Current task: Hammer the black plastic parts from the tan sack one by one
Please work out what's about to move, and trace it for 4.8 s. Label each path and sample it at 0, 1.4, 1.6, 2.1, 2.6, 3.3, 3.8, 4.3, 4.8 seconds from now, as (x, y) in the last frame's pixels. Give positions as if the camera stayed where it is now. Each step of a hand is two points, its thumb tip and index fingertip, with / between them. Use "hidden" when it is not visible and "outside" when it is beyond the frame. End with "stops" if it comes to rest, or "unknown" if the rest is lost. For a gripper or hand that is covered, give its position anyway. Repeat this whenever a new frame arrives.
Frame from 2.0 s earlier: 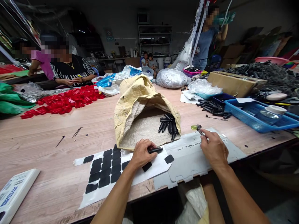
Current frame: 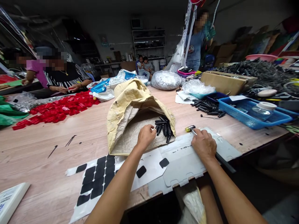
small mallet with yellow head and black handle: (198, 137) (165, 157) (162, 156) (201, 141) (203, 144) (203, 144) (203, 144) (203, 144) (202, 141)
black plastic part: (155, 128) (150, 155) (151, 154) (153, 154) (154, 155) (157, 159) (154, 157) stops
left hand: (155, 131)/(155, 130) (152, 158)/(152, 156) (152, 158)/(152, 156) (153, 157)/(152, 154) (154, 160)/(154, 155) (156, 161)/(158, 162) (155, 161)/(156, 156) (150, 159)/(154, 157) (157, 161)/(157, 159)
right hand: (196, 135)/(195, 130) (169, 157)/(162, 150) (165, 158)/(158, 150) (201, 139)/(199, 135) (157, 160)/(159, 158) (156, 162)/(159, 162) (162, 163)/(162, 159) (161, 164)/(161, 159) (196, 136)/(196, 135)

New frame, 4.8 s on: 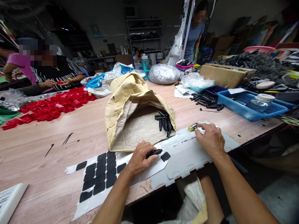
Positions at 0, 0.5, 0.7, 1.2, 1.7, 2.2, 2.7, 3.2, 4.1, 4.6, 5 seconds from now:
small mallet with yellow head and black handle: (203, 134) (202, 134) (202, 134) (202, 134) (202, 134) (203, 134) (202, 134) (168, 154) (199, 139) (202, 141) (202, 141)
black plastic part: (155, 152) (166, 210) hidden hidden hidden hidden hidden hidden hidden hidden hidden
black plastic part: hidden hidden hidden hidden (160, 119) (150, 127) (150, 152) (151, 152) (151, 150) (154, 153) (153, 152)
left hand: (159, 156)/(158, 154) (163, 217)/(163, 211) (161, 201)/(165, 194) (162, 120)/(162, 118) (160, 120)/(161, 119) (151, 126)/(150, 124) (152, 154)/(154, 150) (153, 154)/(154, 152) (150, 151)/(153, 152) (152, 153)/(154, 154) (152, 152)/(154, 154)
right hand: (196, 130)/(196, 129) (198, 131)/(199, 131) (198, 131)/(199, 131) (198, 131)/(199, 131) (198, 131)/(199, 130) (198, 131)/(199, 130) (198, 132)/(198, 131) (166, 152)/(161, 147) (196, 137)/(195, 133) (156, 156)/(156, 152) (155, 155)/(158, 157)

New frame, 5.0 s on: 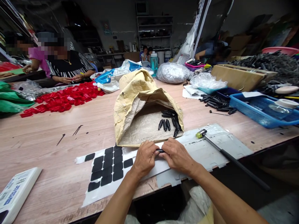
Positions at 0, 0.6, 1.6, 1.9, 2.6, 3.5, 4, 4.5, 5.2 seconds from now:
small mallet with yellow head and black handle: (213, 144) (213, 144) (211, 142) (212, 143) (211, 142) (180, 151) (169, 154) (209, 135) (209, 138)
black plastic part: (159, 151) (159, 150) (174, 181) hidden hidden hidden hidden hidden hidden
black plastic part: (160, 124) (160, 124) (160, 124) (160, 124) (158, 123) (159, 150) (156, 150) (159, 147) (157, 146)
left hand: (158, 150)/(160, 153) (158, 152)/(159, 151) (168, 185)/(175, 180) (161, 213)/(163, 212) (159, 125)/(158, 125) (160, 153)/(161, 150) (160, 153)/(159, 152) (157, 145)/(157, 155) (154, 143)/(157, 154)
right hand: (161, 153)/(164, 155) (161, 156)/(165, 153) (206, 137)/(207, 133) (207, 139)/(207, 137) (208, 139)/(208, 137) (178, 148)/(171, 144) (169, 152)/(163, 147) (204, 134)/(204, 131) (206, 135)/(206, 130)

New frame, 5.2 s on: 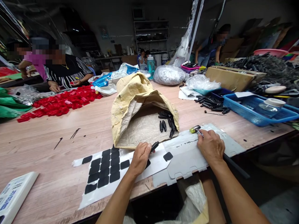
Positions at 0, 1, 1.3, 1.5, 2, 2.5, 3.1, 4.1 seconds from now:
small mallet with yellow head and black handle: (204, 138) (206, 139) (206, 139) (206, 139) (203, 138) (203, 138) (203, 139) (168, 151)
black plastic part: (154, 147) (157, 154) (160, 155) (159, 155) (166, 204) hidden hidden hidden
black plastic part: (161, 126) (161, 126) (161, 126) (161, 126) (161, 126) (161, 126) (157, 136) (155, 150)
left hand: (151, 144)/(154, 155) (156, 151)/(154, 158) (157, 152)/(155, 158) (157, 153)/(156, 158) (164, 206)/(162, 201) (158, 127)/(161, 124) (160, 138)/(158, 137) (158, 153)/(156, 150)
right hand: (201, 134)/(201, 130) (158, 156)/(159, 156) (160, 155)/(161, 152) (186, 133)/(187, 128) (195, 133)/(198, 127) (195, 133)/(198, 128) (197, 135)/(199, 128) (171, 153)/(164, 146)

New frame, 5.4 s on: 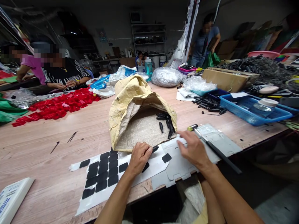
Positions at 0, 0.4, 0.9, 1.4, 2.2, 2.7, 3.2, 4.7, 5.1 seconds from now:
small mallet with yellow head and black handle: (203, 138) (203, 138) (203, 138) (201, 136) (203, 137) (204, 138) (204, 138) (185, 145) (177, 149)
black plastic part: (153, 150) (153, 152) (154, 154) (166, 186) hidden hidden hidden hidden hidden
black plastic part: (161, 127) (161, 127) (161, 127) (161, 127) (160, 125) (159, 150) (162, 153) (158, 153) (157, 153)
left hand: (153, 148)/(151, 156) (152, 148)/(149, 158) (153, 149)/(150, 159) (164, 184)/(163, 183) (161, 127)/(159, 128) (157, 153)/(159, 151) (159, 154)/(161, 152) stops
right hand: (180, 141)/(177, 133) (154, 155)/(158, 152) (158, 152)/(161, 149) (188, 133)/(187, 132) (189, 132)/(188, 133) (169, 153)/(170, 148) (162, 155)/(165, 153) (189, 146)/(183, 141) (181, 158)/(171, 145)

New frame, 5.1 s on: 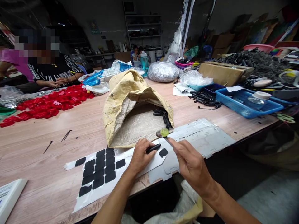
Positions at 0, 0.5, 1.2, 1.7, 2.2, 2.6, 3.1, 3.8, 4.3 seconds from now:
small mallet with yellow head and black handle: (173, 144) (178, 143) (170, 151) (200, 134) (200, 136) (200, 136) (200, 136) (199, 135) (198, 134)
black plastic part: (154, 148) (155, 148) (153, 147) (155, 147) (158, 147) (156, 147) (157, 149) (162, 180) hidden
left hand: (155, 150)/(157, 148) (156, 151)/(157, 147) (155, 147)/(157, 147) (156, 148)/(157, 147) (155, 148)/(156, 148) (153, 147)/(155, 150) (153, 145)/(155, 152) (167, 182)/(169, 181) (165, 192)/(167, 187)
right hand: (177, 152)/(166, 139) (181, 146)/(173, 136) (178, 153)/(167, 143) (200, 135)/(196, 130) (159, 150)/(161, 149) (158, 149)/(161, 152) (158, 152)/(160, 149) (192, 131)/(195, 125) (191, 131)/(195, 125)

